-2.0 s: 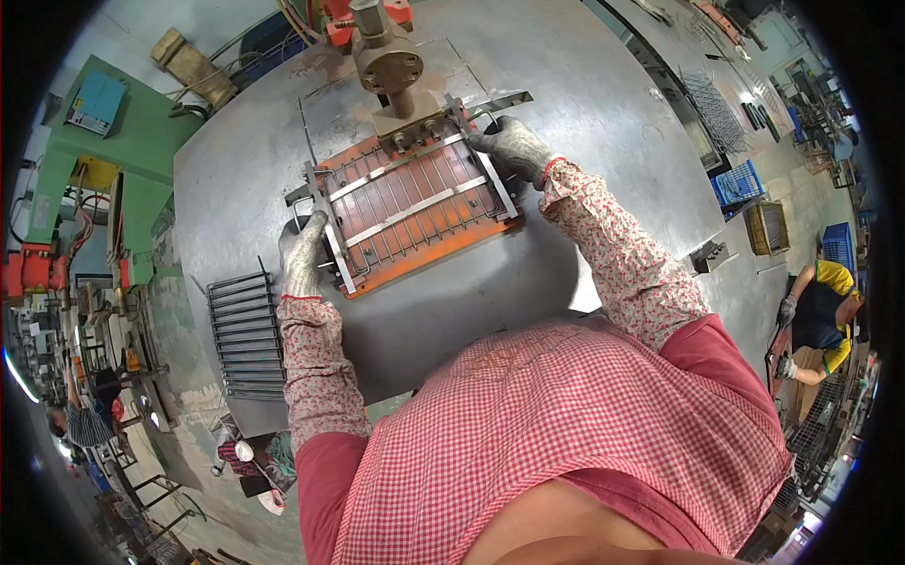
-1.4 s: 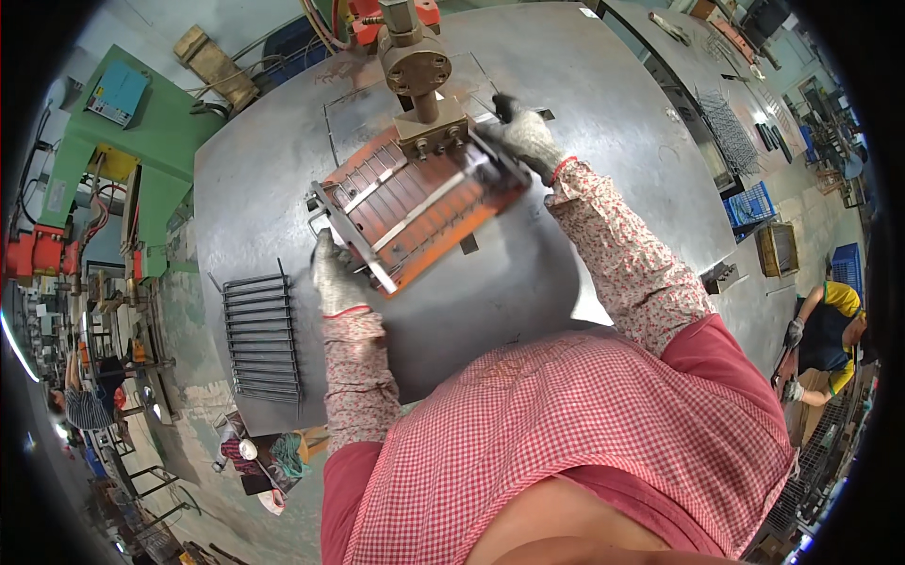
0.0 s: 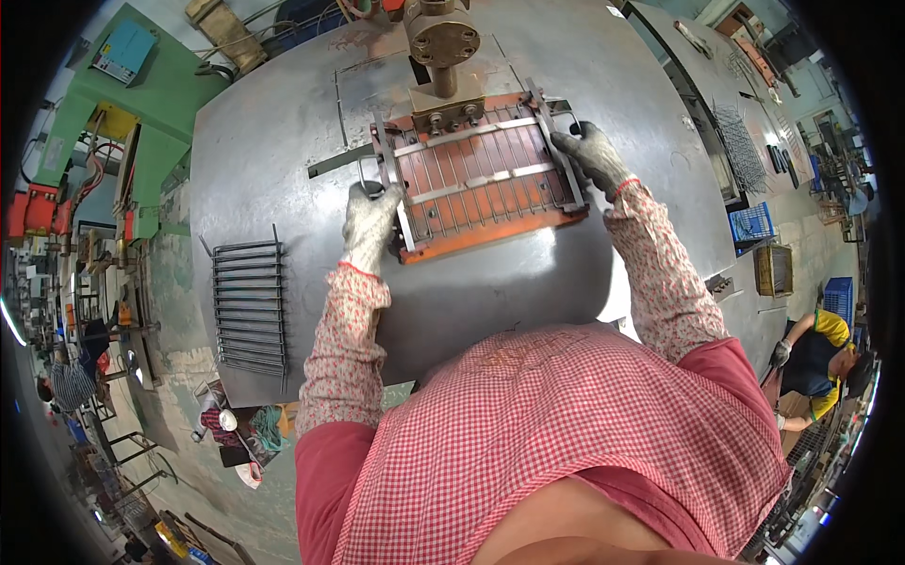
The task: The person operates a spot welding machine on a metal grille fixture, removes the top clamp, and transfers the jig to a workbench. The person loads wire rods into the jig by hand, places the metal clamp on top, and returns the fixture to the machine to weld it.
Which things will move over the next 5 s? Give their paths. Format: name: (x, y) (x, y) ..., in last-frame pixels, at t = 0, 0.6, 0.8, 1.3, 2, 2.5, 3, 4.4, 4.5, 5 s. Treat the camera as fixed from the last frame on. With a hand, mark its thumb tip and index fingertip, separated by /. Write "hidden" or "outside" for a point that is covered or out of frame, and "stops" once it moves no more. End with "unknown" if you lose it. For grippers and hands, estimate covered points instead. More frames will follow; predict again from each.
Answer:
orange welding jig with wire handles: (481, 177) (500, 173) (496, 173) (438, 190) (466, 233) (468, 237) (470, 237) (479, 255) (471, 260) (471, 253)
silver metal clamp frame: (477, 162) (495, 159) (491, 159) (436, 176) (464, 226) (632, 176) (642, 158) stops
welded wire grille: (479, 175) (499, 171) (494, 172) (438, 188) (465, 234) (461, 235) (462, 234) (470, 242) (465, 262) (249, 313)
left hand: (398, 188)/(377, 194) (421, 183)/(397, 187) (419, 186)/(398, 190) (349, 204)/(342, 208) (375, 258)/(367, 265) (366, 193)/(341, 205) (346, 190)/(339, 200) (388, 233)/(393, 231) (379, 225)/(379, 214) (215, 377)/(216, 367)
right hand: (555, 136)/(575, 132) (569, 135)/(585, 132) (568, 132)/(582, 129) (510, 143)/(534, 139) (542, 204)/(560, 153) (712, 199)/(717, 175) (593, 185)/(605, 155) (513, 139)/(518, 133) (504, 142)/(513, 133) (572, 182)/(572, 158)

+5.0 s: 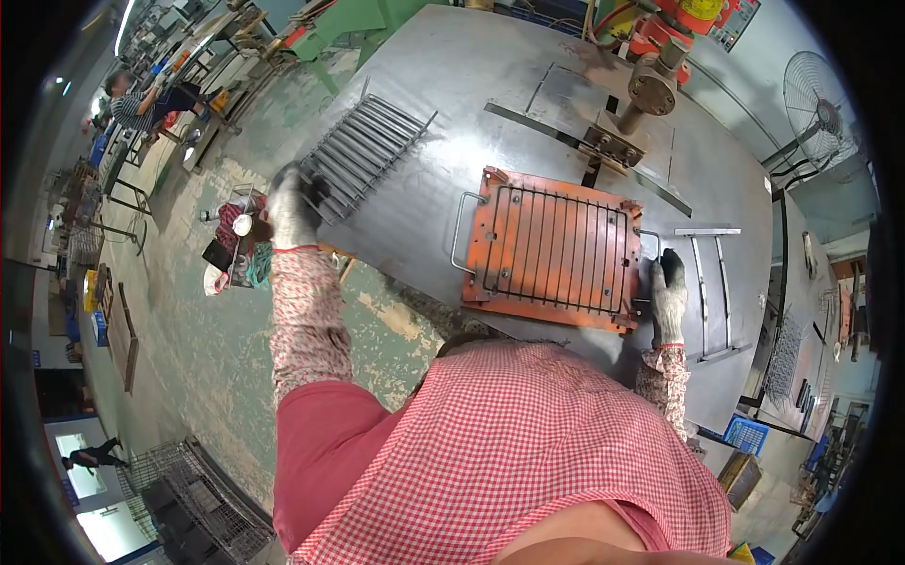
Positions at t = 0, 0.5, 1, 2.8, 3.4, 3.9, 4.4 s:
orange welding jig with wire handles: (554, 251) (559, 251) (559, 250) (556, 555) (559, 540) (559, 533) (557, 553)
left hand: (290, 168)/(296, 165) (300, 175)/(297, 183) (307, 176)/(316, 185) (611, 511)/(605, 508) (609, 498)/(602, 498) (609, 495)/(601, 491) (603, 517)/(597, 515)
right hand: (656, 266)/(668, 251) (658, 265)/(669, 255) (658, 266)/(671, 256) outside outside outside outside

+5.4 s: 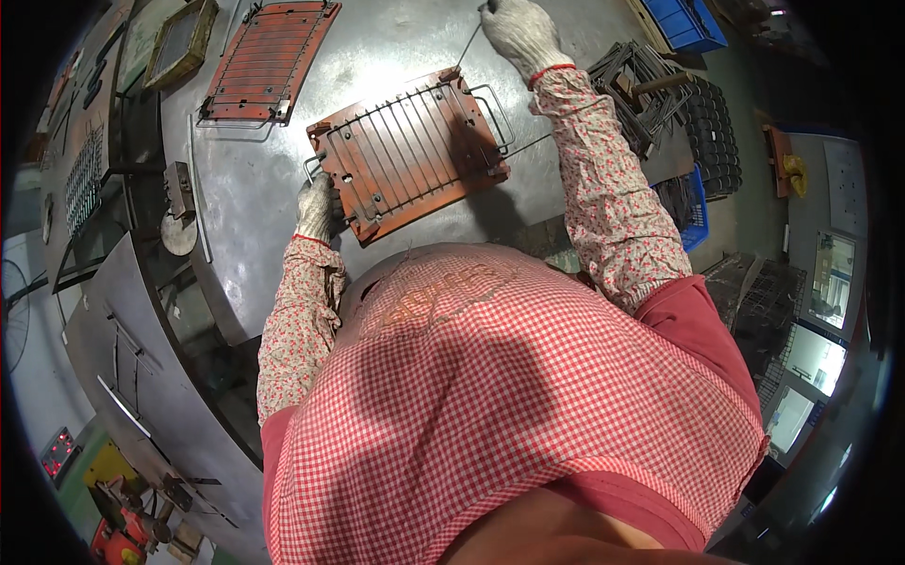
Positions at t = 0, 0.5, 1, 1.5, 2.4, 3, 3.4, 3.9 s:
rectangular bent wire frame: (488, 92) (411, 155) (406, 156) (405, 149) (394, 70) (373, 114) (373, 112) (402, 150)
left hand: (326, 173)/(328, 182) (326, 176)/(327, 186) (340, 212)/(334, 213) (367, 173)/(361, 184) (321, 169)/(293, 174) (351, 184)/(314, 183) (351, 181)/(313, 179) (354, 197)/(323, 195)
right hand: (485, 6)/(497, 13) (511, 102)/(516, 110) (446, 196)/(451, 192) (488, 116)/(489, 114) (458, 91)/(437, 101) (415, 124)/(407, 126) (417, 115)/(407, 123) (454, 201)/(454, 214)

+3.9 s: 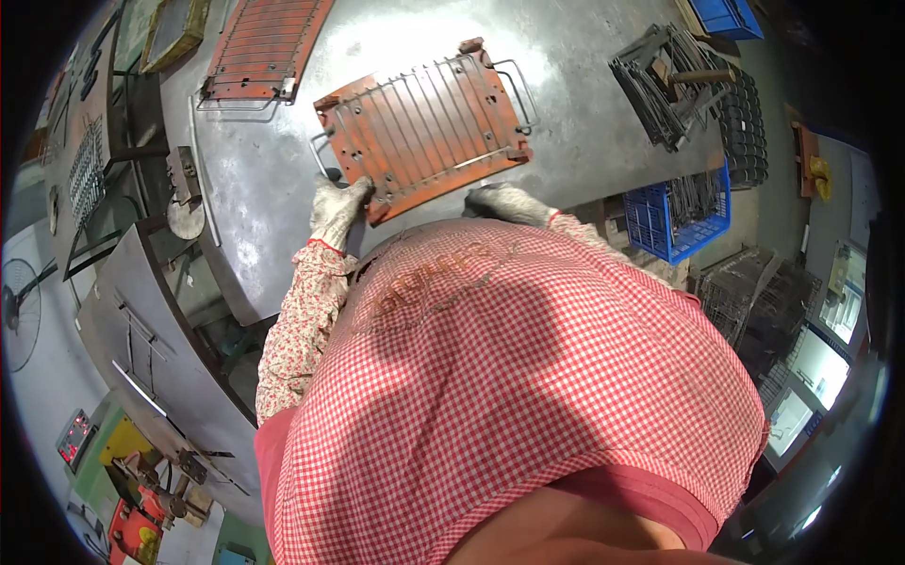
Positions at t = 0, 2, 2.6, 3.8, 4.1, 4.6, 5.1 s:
orange welding jig with wire handles: (423, 133) outside stops
red-brown welding jig with wire handles: (264, 48) (283, 216) (279, 219) (211, 477) stops
silver metal clamp frame: (140, 357) (259, 225) (278, 212) (210, 440) (207, 439) stops
welded wire grille: (264, 44) (285, 211) (282, 215) (210, 472) stops
left hand: (370, 182)/(338, 177) (270, 257)/(284, 258) (278, 253)/(277, 268) (249, 461)/(258, 458) (244, 460)/(254, 457) stops
right hand: (476, 189)/(475, 202) (325, 133)/(327, 119) (335, 126)/(349, 108) (177, 393)/(169, 368) (174, 393)/(168, 372) (166, 387)/(162, 366) (167, 386)/(162, 366)

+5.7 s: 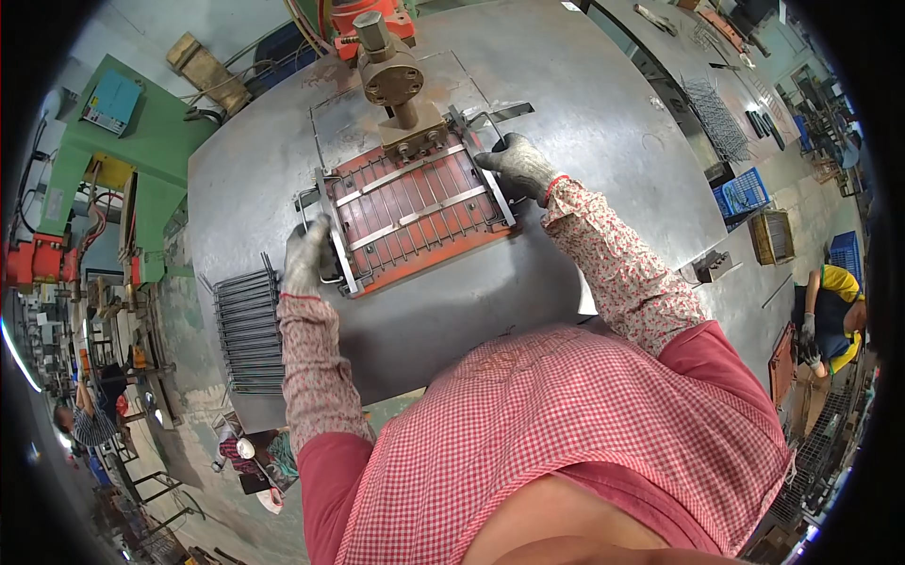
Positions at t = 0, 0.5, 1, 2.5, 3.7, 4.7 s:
red-brown welding jig with wire handles: (417, 209) (384, 180) (425, 191) (423, 209) (448, 238) (458, 233)
silver metal clamp frame: (413, 196) (379, 181) (421, 192) (415, 202) (632, 159) (636, 154)
welded wire grille: (416, 208) (382, 181) (423, 196) (417, 210) (458, 251) (249, 337)
left hand: (320, 222)/(322, 233) (364, 244)/(382, 233) (338, 219)/(302, 219) (337, 240)/(312, 231) (341, 210)/(341, 209) (222, 384)/(232, 377)
right hand: (477, 160)/(497, 159) (455, 130)/(479, 94) (494, 156)/(522, 136) (476, 157)/(502, 154) (690, 184)/(688, 170) (600, 184)/(597, 162)

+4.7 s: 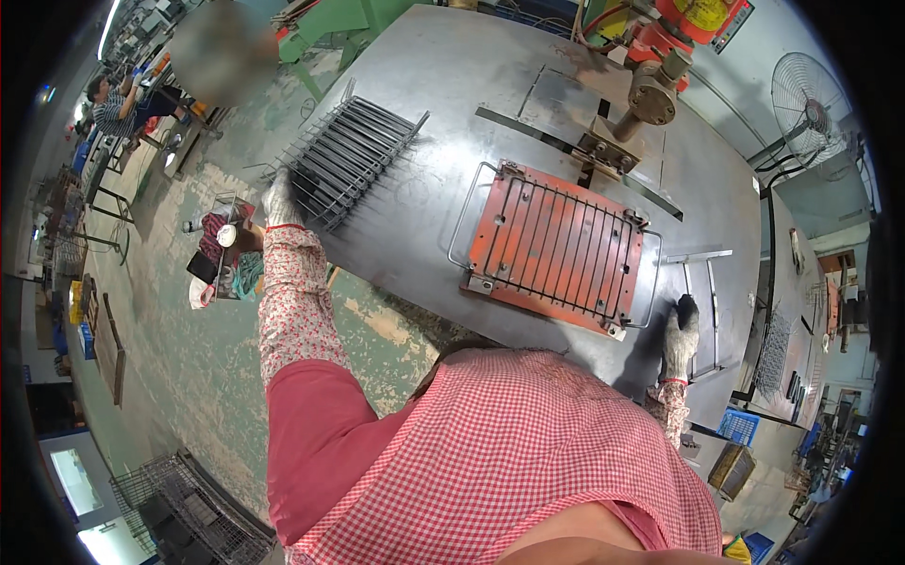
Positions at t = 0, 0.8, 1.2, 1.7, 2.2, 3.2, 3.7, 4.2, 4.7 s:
red-brown welding jig with wire handles: (554, 249) (541, 245) (538, 281) (629, 452) (594, 439) (581, 440) (571, 455) (573, 469) (572, 469)
welded wire grille: (344, 155) (373, 158) hidden hidden hidden hidden hidden hidden hidden
rectangular bent wire frame: hidden hidden hidden hidden outside outside outside (575, 561) outside
left hand: (280, 166)/(291, 171) (472, 203)/(470, 207) (517, 214)/(519, 224) (685, 483)/(675, 478) (635, 452)/(630, 444) (620, 439)/(616, 438) (617, 436)/(614, 434) (617, 453)/(613, 449) (617, 453)/(613, 449)
right hand: (674, 312)/(685, 297) (626, 298)/(624, 295) (592, 412)/(587, 405) (562, 537)/(554, 536) outside outside outside outside outside

